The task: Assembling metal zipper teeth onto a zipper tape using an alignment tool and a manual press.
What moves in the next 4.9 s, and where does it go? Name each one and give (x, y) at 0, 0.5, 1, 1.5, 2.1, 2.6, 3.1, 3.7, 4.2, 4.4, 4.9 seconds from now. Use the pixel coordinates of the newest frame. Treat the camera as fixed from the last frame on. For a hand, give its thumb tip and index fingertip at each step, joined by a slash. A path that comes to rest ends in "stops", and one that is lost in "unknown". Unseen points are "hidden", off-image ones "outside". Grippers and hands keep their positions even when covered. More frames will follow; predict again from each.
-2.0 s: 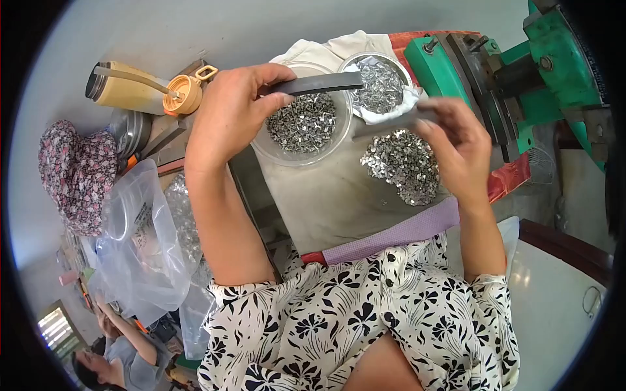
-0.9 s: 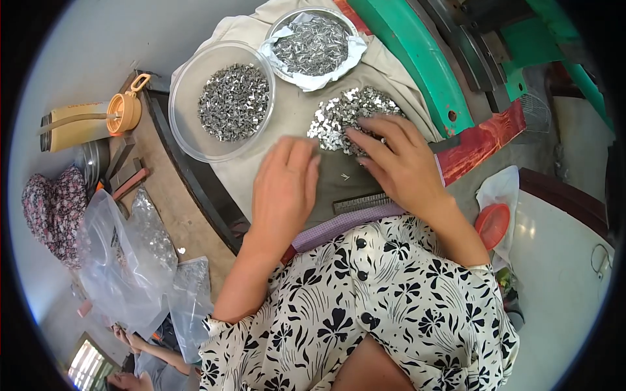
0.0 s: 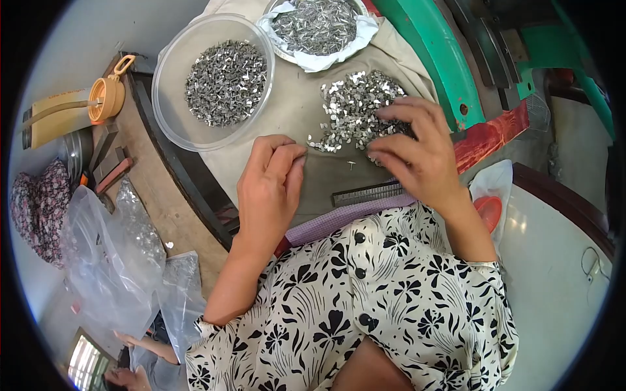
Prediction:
left hand: (295, 162)/(298, 151) (307, 155)/(306, 144) (312, 175)/(309, 166) (314, 184)/(308, 176) (315, 187)/(310, 178) (313, 191)/(306, 177) (316, 186)/(309, 179) (310, 190)/(303, 183) (312, 189)/(313, 180) (314, 187)/(316, 177) (310, 182)/(304, 176)
right hand: (378, 155)/(380, 144) (357, 178)/(363, 171) (360, 176)/(364, 165) (365, 98)/(367, 90) (361, 155)/(346, 146) (337, 157)/(330, 151) (351, 163)/(354, 155) (362, 187)/(358, 176) (347, 166)/(351, 160) (366, 199)/(367, 193) (321, 146)/(324, 138)

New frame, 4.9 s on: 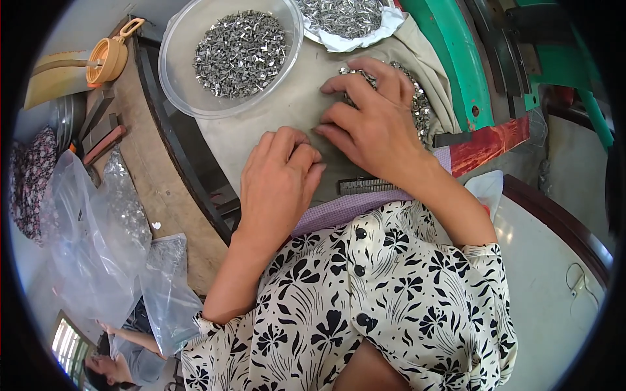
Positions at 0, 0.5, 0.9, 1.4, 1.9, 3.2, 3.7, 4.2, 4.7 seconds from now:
dark slotted alignment bar: (372, 185) (372, 185) (361, 184) (359, 194) (356, 208) (356, 214) (357, 212) (372, 188) (369, 190)
left hand: (313, 168)/(309, 161) (334, 193)/(332, 185) (342, 202)/(341, 186) (333, 213)/(332, 194) (336, 224)/(336, 208) (333, 228)/(333, 211) (334, 224)/(332, 206) (335, 200)/(337, 182) (336, 204)/(336, 185)
right hand: (329, 131)/(334, 123) (348, 149)/(346, 141) (379, 193)/(375, 182) (374, 178)/(371, 177) (374, 198)/(375, 195) (380, 200)/(379, 194) (374, 194)/(371, 183) (373, 62)/(375, 55) (373, 178)/(366, 176)

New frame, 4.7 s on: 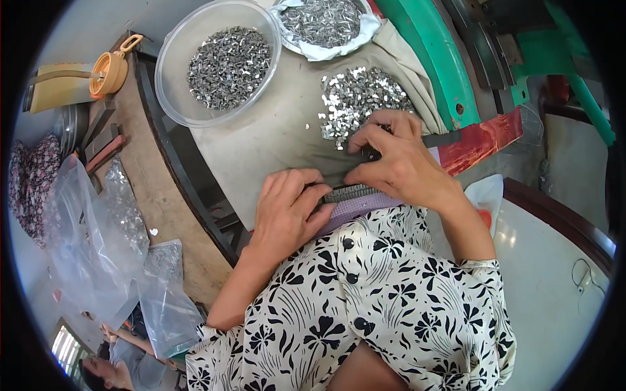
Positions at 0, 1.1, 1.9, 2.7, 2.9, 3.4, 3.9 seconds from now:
dark slotted alignment bar: (352, 193) (339, 189) (344, 199) (356, 194) (358, 190) (352, 202) (353, 201)
left hand: (326, 211)/(325, 191) (328, 204)/(323, 185) (328, 219)/(324, 195) (332, 211)/(328, 199) (330, 213)/(330, 201) stops
right hand: (361, 183)/(354, 181) (355, 201)/(356, 194) (360, 181)/(358, 177) (372, 212)/(367, 202) (365, 213)/(362, 204) (363, 182)/(361, 176) (362, 176)/(365, 168)

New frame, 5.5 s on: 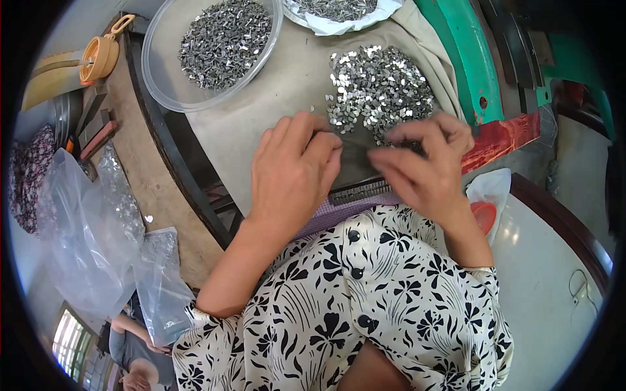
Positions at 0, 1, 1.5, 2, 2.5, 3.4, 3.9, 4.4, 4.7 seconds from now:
dark slotted alignment bar: (363, 191) (363, 191) (365, 189) (365, 189) (375, 186) (371, 189) (369, 189) (373, 188) (375, 187)
left hand: (329, 154)/(332, 145) (325, 152)/(321, 145) (315, 158)/(310, 150) (337, 196)/(335, 187) (353, 202)/(352, 191) (354, 207)/(350, 186) (348, 206)/(347, 188) (358, 200)/(357, 190) (359, 206)/(356, 191)
right hand: (379, 169)/(377, 160) (370, 159)/(372, 152) (378, 202)/(378, 192) (386, 200)/(383, 191) (368, 138)/(365, 133) (391, 187)/(389, 178) (368, 158)/(364, 151) (370, 156)/(367, 149) (375, 151)/(375, 144)

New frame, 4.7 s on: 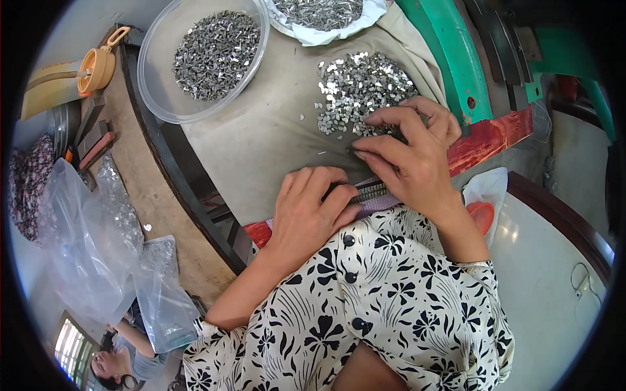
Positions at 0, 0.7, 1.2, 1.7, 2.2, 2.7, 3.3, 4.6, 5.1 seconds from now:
dark slotted alignment bar: (368, 191) (367, 191) (365, 194) (358, 191) (346, 198) (346, 198) (346, 197) (350, 195) (363, 193)
left hand: (352, 210)/(349, 196) (353, 210)/(347, 196) (352, 212)/(347, 194) (349, 204)/(344, 187) (315, 146)/(317, 135) (314, 145)/(313, 138) (314, 157)/(312, 149) (324, 184)/(323, 175) (353, 203)/(352, 195)
right hand: (367, 156)/(366, 149) (369, 162)/(368, 157) (364, 163)/(360, 156) (375, 195)/(378, 189) (349, 147)/(353, 139) (347, 143)/(344, 134) (385, 193)/(379, 185) (376, 200)/(379, 193) (366, 145)/(366, 135)

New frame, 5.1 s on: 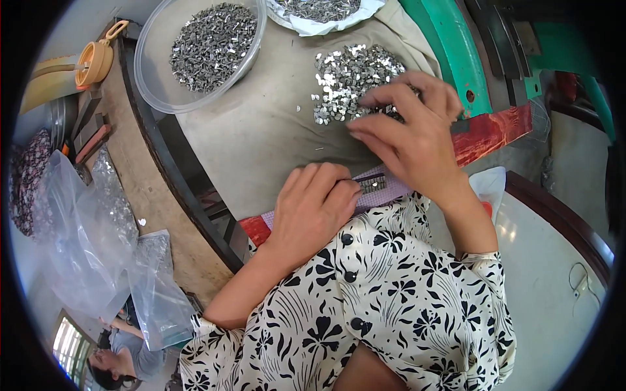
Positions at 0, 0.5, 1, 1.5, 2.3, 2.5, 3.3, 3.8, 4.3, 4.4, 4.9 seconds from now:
left hand: (350, 197)/(349, 189) (353, 201)/(350, 186) (355, 196)/(355, 185) (357, 201)/(355, 184) (339, 209)/(338, 187) (337, 208)/(337, 187) (348, 203)/(345, 191) (350, 204)/(345, 188) (351, 203)/(347, 188) (350, 204)/(346, 186) (336, 205)/(336, 190)
right hand: (363, 137)/(362, 127) (351, 125)/(353, 117) (384, 198)/(383, 188) (389, 196)/(387, 184) (372, 204)/(368, 198) (370, 201)/(369, 192) (334, 130)/(337, 124) (378, 177)/(383, 170) (374, 200)/(375, 189) (375, 201)/(375, 189) (367, 200)/(362, 192)

